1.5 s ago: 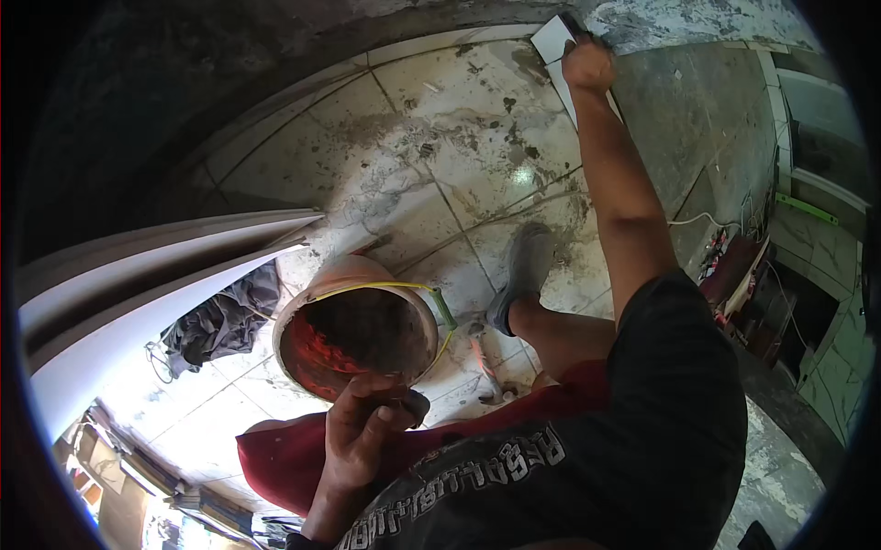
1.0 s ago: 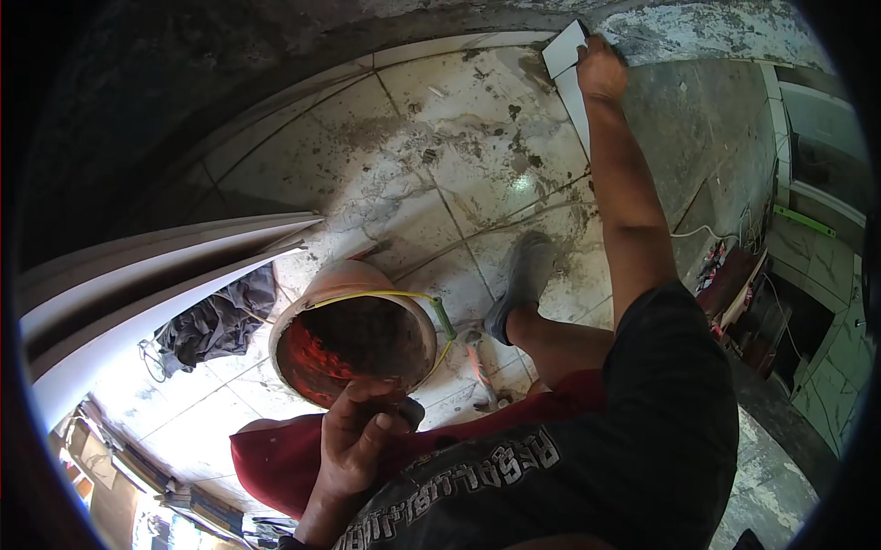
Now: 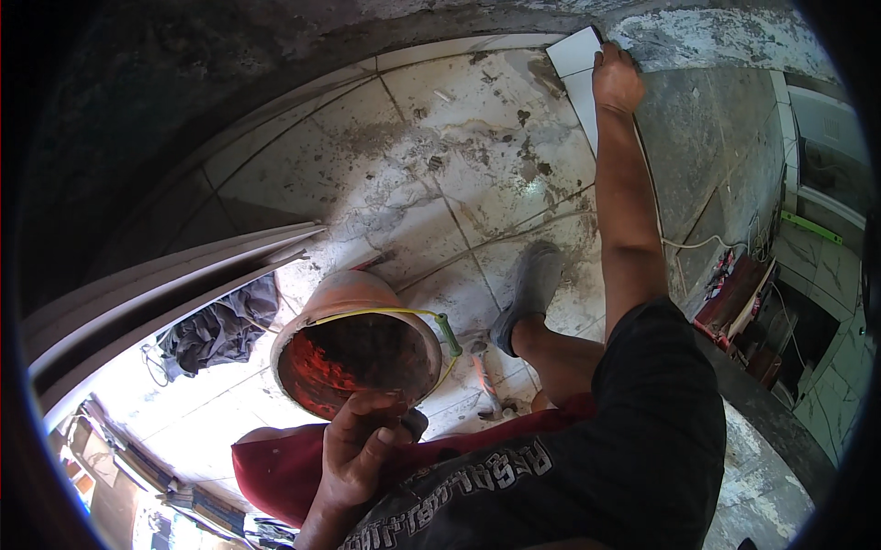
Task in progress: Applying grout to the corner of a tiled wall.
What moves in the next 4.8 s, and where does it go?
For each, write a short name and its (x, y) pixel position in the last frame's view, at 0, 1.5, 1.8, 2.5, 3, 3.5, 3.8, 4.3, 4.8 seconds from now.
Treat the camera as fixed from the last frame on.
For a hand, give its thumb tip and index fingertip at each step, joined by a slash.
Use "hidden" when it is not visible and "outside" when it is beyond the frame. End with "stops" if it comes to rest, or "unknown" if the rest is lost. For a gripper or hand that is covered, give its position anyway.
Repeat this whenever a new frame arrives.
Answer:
left hand: (393, 430)/(393, 401) (397, 448)/(401, 416) (399, 452)/(403, 419) (396, 452)/(402, 419) (395, 456)/(402, 421) (395, 459)/(403, 426) (401, 462)/(405, 427) (404, 458)/(408, 425) (407, 466)/(411, 433)

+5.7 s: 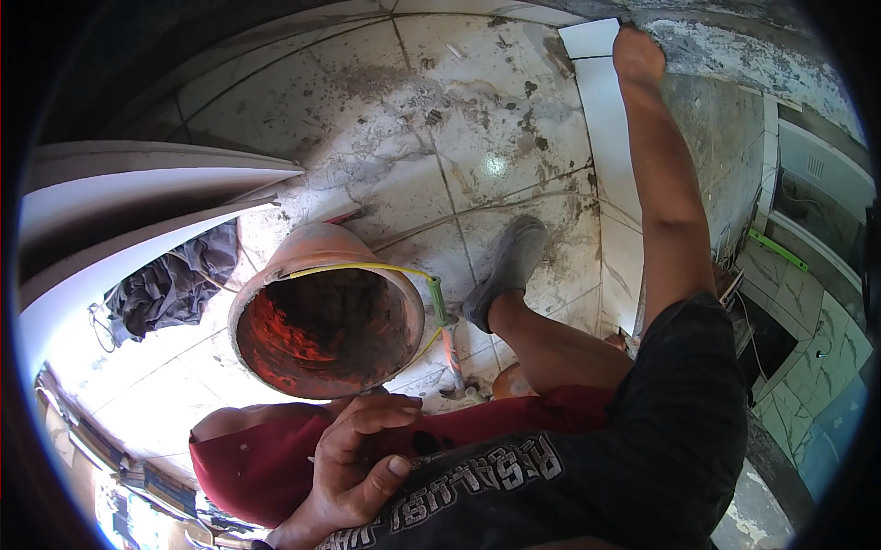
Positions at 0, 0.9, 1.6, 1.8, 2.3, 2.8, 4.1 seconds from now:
right hand: (627, 38)/(627, 42) (627, 36)/(627, 38) (621, 53)/(626, 44) (622, 52)/(629, 41) (621, 57)/(628, 42) (617, 59)/(624, 46) (624, 44)/(626, 38)

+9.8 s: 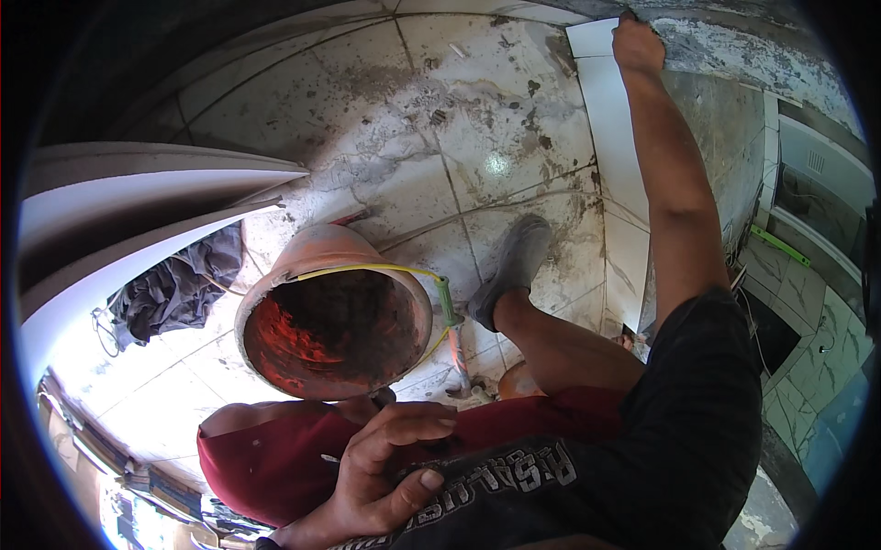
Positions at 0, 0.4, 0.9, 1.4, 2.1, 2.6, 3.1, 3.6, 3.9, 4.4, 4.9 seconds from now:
small white tile piece: (592, 39) (588, 37) (590, 38) (590, 39) (588, 38) (590, 39) (590, 38) (609, 39) (610, 38) (620, 41) (620, 41)
left hand: (441, 477)/(446, 431) (446, 471)/(451, 426) (445, 474)/(450, 426) (445, 475)/(454, 427) (440, 479)/(448, 430) (442, 481)/(448, 433) (428, 488)/(436, 440) (401, 427)/(393, 385) (403, 418)/(398, 375) (452, 425)/(446, 386) (424, 546)/(409, 527)
right hand: (617, 28)/(627, 26) (617, 30)/(627, 30) (617, 29)/(628, 28) (625, 28)/(627, 29) (623, 24)/(623, 26) (623, 22)/(624, 26) (623, 24)/(624, 28) (549, 50)/(556, 35) (552, 48)/(559, 36) (551, 78)/(556, 63) (604, 128)/(611, 116)

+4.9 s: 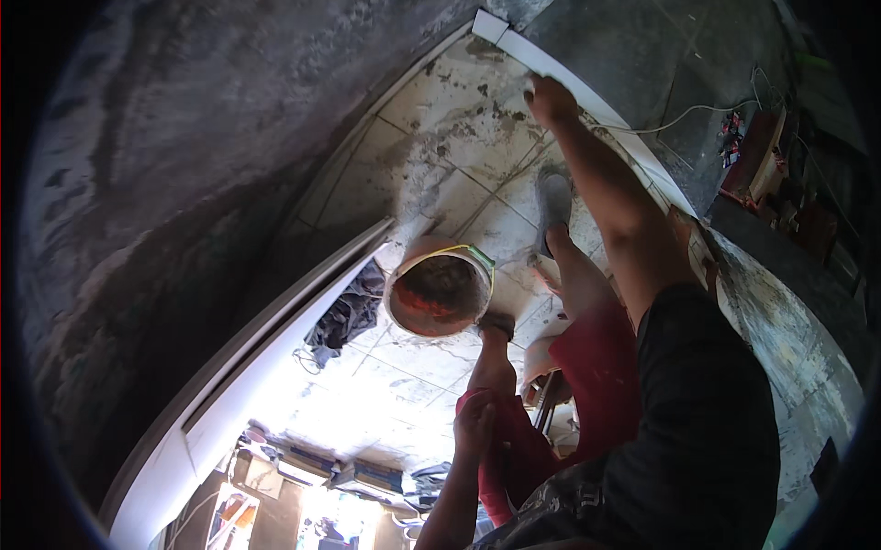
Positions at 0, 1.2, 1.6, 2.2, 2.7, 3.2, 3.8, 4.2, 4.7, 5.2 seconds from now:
small white tile piece: (489, 26) (503, 51) (485, 28) (457, 64) (461, 53) (482, 26) stops
left hand: (491, 406)/(486, 396) (501, 404)/(495, 397) (483, 436)/(477, 426) (488, 427)/(484, 419) (488, 423)/(484, 417) (486, 419)/(485, 413) (444, 481)/(443, 469) (318, 496)/(318, 481) (302, 516)/(301, 496) (374, 547)/(377, 526)
right hand: (528, 93)/(531, 78) (519, 53)/(515, 27) (521, 80)/(504, 55) (470, 80)/(470, 62) (469, 62)/(464, 50) (493, 34)/(492, 26) (565, 242)/(570, 228) (589, 389)/(598, 382) (529, 456)/(527, 455) (521, 481)/(524, 474)

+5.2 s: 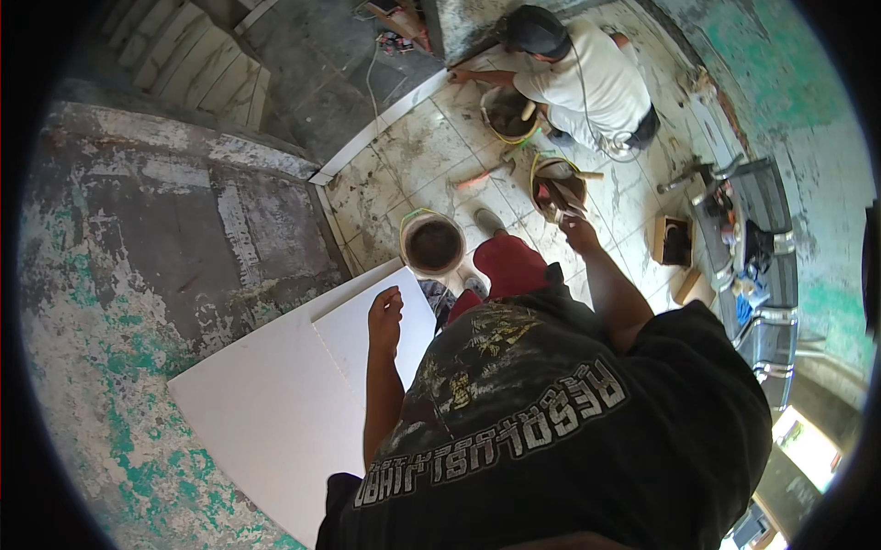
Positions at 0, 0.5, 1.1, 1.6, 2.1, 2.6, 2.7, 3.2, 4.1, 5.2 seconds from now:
left hand: (398, 298)/(397, 292) (437, 311)/(437, 303) (510, 306)/(506, 303) (529, 328)/(520, 327) (526, 341)/(518, 340) (526, 344)/(518, 343) stops
right hand: (558, 229)/(563, 226) (581, 322)/(582, 324) (648, 318)/(646, 321) (678, 303)/(675, 305) (665, 308)/(665, 305) (659, 306)/(658, 301) (660, 308)/(660, 303) (658, 317)/(658, 312) stops

